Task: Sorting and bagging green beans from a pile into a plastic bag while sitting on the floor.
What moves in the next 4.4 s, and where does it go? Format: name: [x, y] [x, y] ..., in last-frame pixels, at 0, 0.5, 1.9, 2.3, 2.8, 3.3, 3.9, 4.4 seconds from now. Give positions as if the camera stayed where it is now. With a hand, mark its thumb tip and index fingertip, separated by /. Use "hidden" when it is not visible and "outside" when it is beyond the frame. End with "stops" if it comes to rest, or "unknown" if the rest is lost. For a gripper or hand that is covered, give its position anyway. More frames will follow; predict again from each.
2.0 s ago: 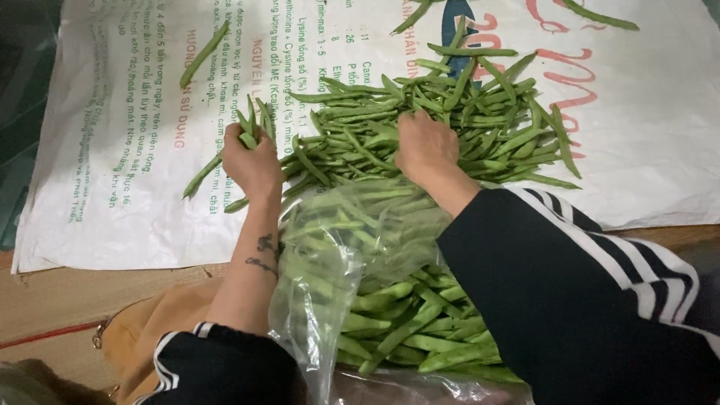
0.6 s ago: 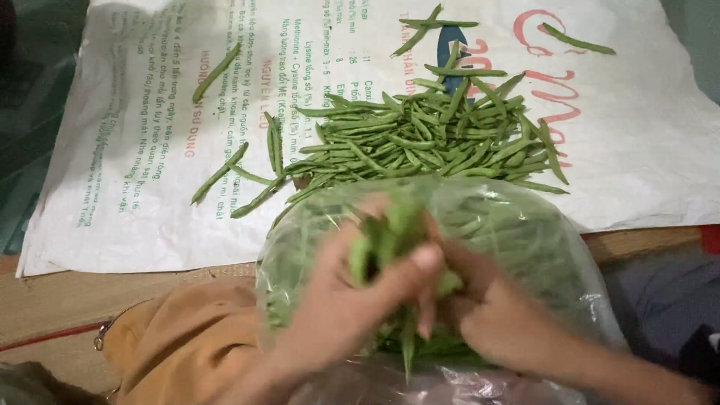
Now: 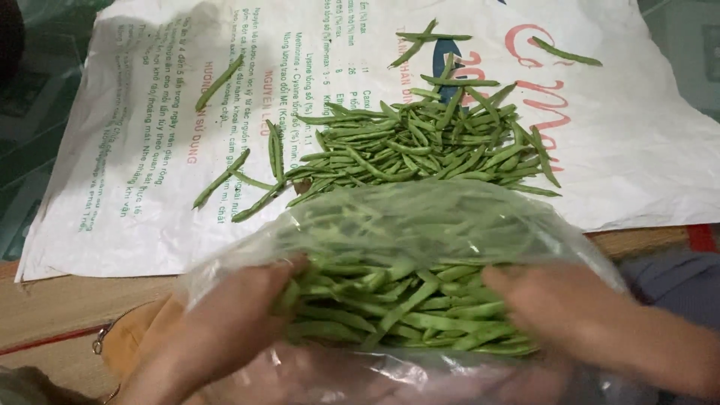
clear plastic bag of beans: [405, 292] [427, 280] [403, 287] [442, 285] [415, 286] [413, 288] [414, 294] [417, 296]
handful of green beans: [290, 295] [381, 305] hidden hidden hidden hidden hidden hidden
handful of green beans: hidden hidden hidden hidden [261, 139] [267, 143] [301, 155] [318, 159]
left hand: [287, 307]/[309, 274] [368, 305]/[384, 273] [322, 118]/[337, 108] [361, 173]/[368, 168] [262, 155]/[258, 148] [269, 156]/[257, 156] [296, 178]/[300, 159] [312, 174]/[314, 153]
right hand: [511, 312]/[501, 289] [479, 296]/[478, 268] [376, 301]/[341, 228] [411, 352]/[356, 290] [360, 278]/[345, 245] [335, 302]/[347, 250] stops

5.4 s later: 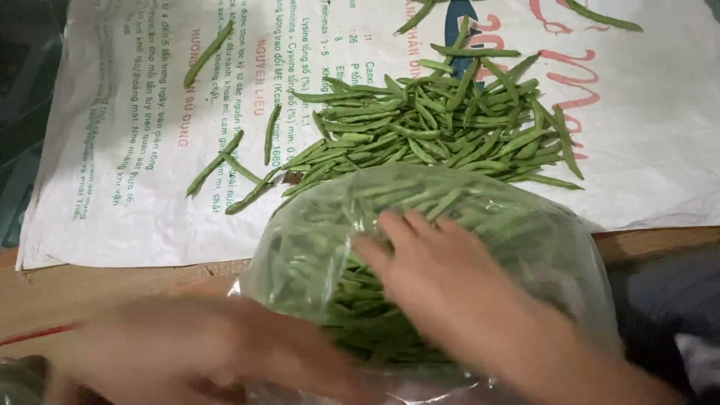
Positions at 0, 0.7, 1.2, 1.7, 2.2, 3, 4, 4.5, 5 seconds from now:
long green bean: [209, 55] [203, 28] [220, 101] [211, 151] [232, 63] [256, 129] [245, 115] [252, 116] [229, 89]
long green bean: [216, 163] [216, 163] [216, 163] [219, 142] [229, 52] [240, 119] [228, 110] [237, 110] [215, 95]
handful of green beans: hidden hidden hidden hidden hidden hidden [327, 41] [332, 35] [340, 25]
left hand: outside/[359, 367] [201, 65]/[179, 43] [194, 123]/[195, 122] [208, 182]/[193, 174] [236, 98]/[234, 78] [281, 138]/[294, 139] [270, 142]/[274, 132] [274, 142]/[278, 130] [260, 99]/[269, 91]

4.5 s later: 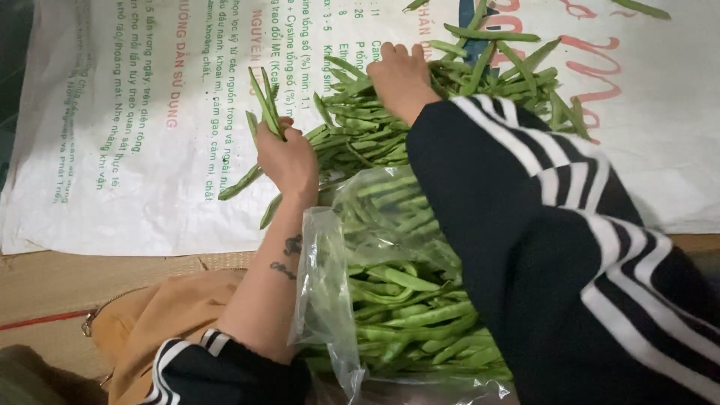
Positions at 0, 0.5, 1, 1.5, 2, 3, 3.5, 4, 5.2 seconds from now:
clear plastic bag of beans: [394, 287] [394, 287] [394, 287] [427, 294] [432, 290] [416, 285] [418, 284] [439, 278] [431, 300]
long green bean: [266, 108] [247, 79] [465, 389] hidden hidden hidden hidden hidden hidden
long green bean: [272, 106] [251, 84] outside hidden hidden hidden hidden hidden hidden
handful of green beans: [353, 23] [366, 13] [489, 199] [390, 349] hidden hidden hidden hidden hidden
short green bean: hidden hidden hidden hidden hidden hidden [450, 67] [607, 44] hidden
left hand: [287, 136]/[291, 123] [280, 91]/[289, 82] outside/[415, 363] [313, 340]/[306, 296] [380, 348]/[364, 280] [398, 169]/[393, 172] [400, 160]/[401, 164] [410, 155]/[408, 158] [458, 195]/[439, 192]
right hand: [394, 82]/[382, 76] [361, 19]/[368, 24] [428, 225]/[381, 224] [454, 358]/[426, 307] [497, 361]/[467, 288] [430, 100]/[429, 88] [431, 101]/[433, 99] [591, 62]/[589, 75] [453, 152]/[453, 157]

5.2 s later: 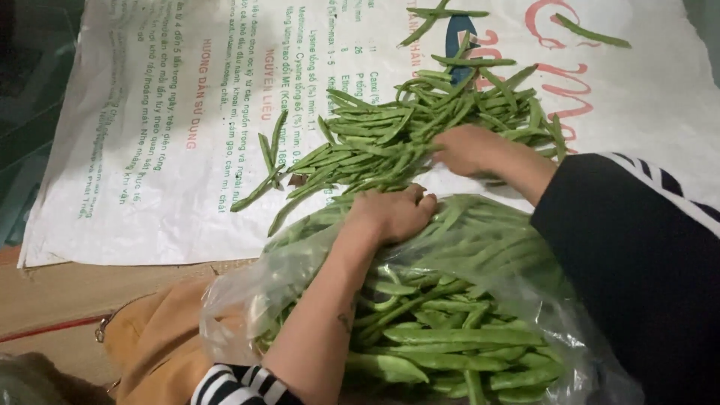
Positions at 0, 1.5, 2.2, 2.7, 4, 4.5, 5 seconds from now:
clear plastic bag of beans: [416, 301] [403, 309] [403, 309] [403, 309] [403, 304] [381, 295] [381, 295]
left hand: [433, 197]/[419, 197] [360, 144]/[360, 141] [372, 178]/[377, 161] [366, 175]/[371, 159] [374, 380]/[387, 333] [336, 47]/[337, 49] [333, 149]/[325, 141]
right hand: [431, 162]/[432, 167] [449, 146]/[453, 133] [448, 153]/[452, 159] [425, 141]/[425, 127] [431, 343]/[429, 313] [388, 87]/[386, 94] [388, 142]/[386, 125]

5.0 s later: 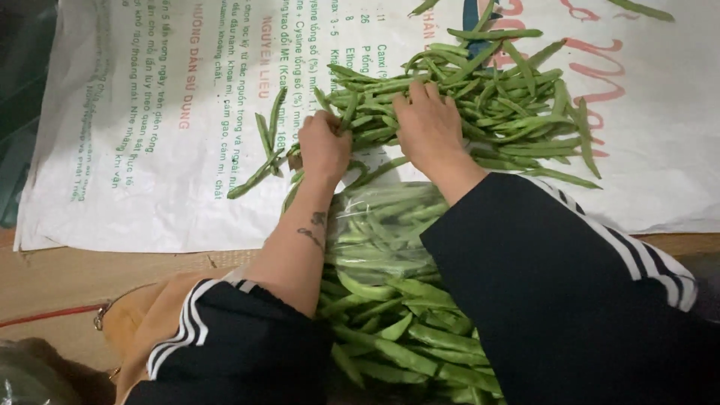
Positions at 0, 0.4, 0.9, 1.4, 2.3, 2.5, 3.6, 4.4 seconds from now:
handful of green beans: [343, 118] [324, 113] [364, 135] [326, 128] [367, 140] [363, 158] [379, 137] [224, 281]
handful of green beans: hidden hidden [378, 124] [403, 76] [380, 109] [420, 70] [408, 109] [524, 125]
left hand: [345, 135]/[336, 126] [325, 125]/[325, 124] [369, 142]/[368, 142] [325, 150]/[327, 140] [373, 161]/[365, 141] [364, 158]/[344, 146] [372, 144]/[379, 124] [256, 217]/[292, 212]
right hand: [404, 128]/[402, 109] [391, 101]/[392, 91] [394, 131]/[394, 131] [399, 91]/[411, 83] [384, 117]/[379, 97] [407, 68]/[410, 83] [418, 112]/[412, 82] [490, 99]/[476, 106]

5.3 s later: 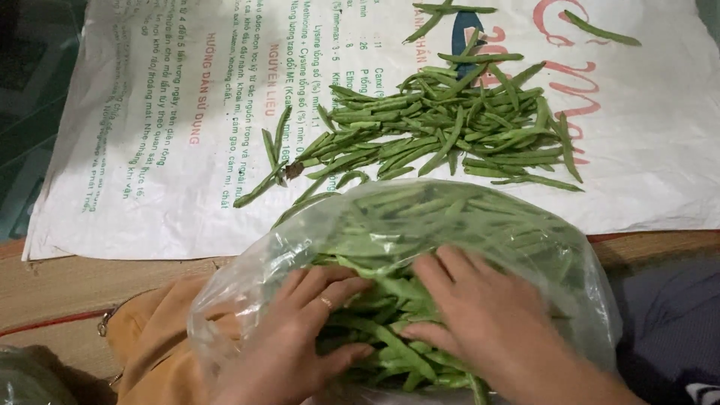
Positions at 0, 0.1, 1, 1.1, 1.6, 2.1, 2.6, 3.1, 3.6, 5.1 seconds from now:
clear plastic bag of beans: [411, 287] [410, 287] [381, 292] stops
handful of green beans: hidden hidden hidden hidden hidden [385, 135] [399, 102] [412, 100] [407, 102] [411, 133]
handful of green beans: hidden hidden hidden hidden [310, 135] [331, 156] [359, 150] [348, 128] [334, 133] [337, 152]
left hand: [364, 353]/[370, 285] [357, 362]/[364, 289] [335, 154]/[334, 141] [344, 169]/[341, 150] [314, 154]/[304, 148] [330, 169]/[338, 164] [355, 162]/[354, 153] [335, 139]/[337, 130] [332, 152]/[328, 138] [328, 162]/[323, 144]
right hand: [409, 334]/[430, 274] [422, 337]/[430, 273] [411, 146]/[399, 136] [411, 142]/[402, 140] [405, 151]/[389, 145] [398, 150]/[391, 145] [398, 115]/[407, 106] [406, 100]/[418, 106] [400, 106]/[410, 112] [432, 145]/[417, 141]

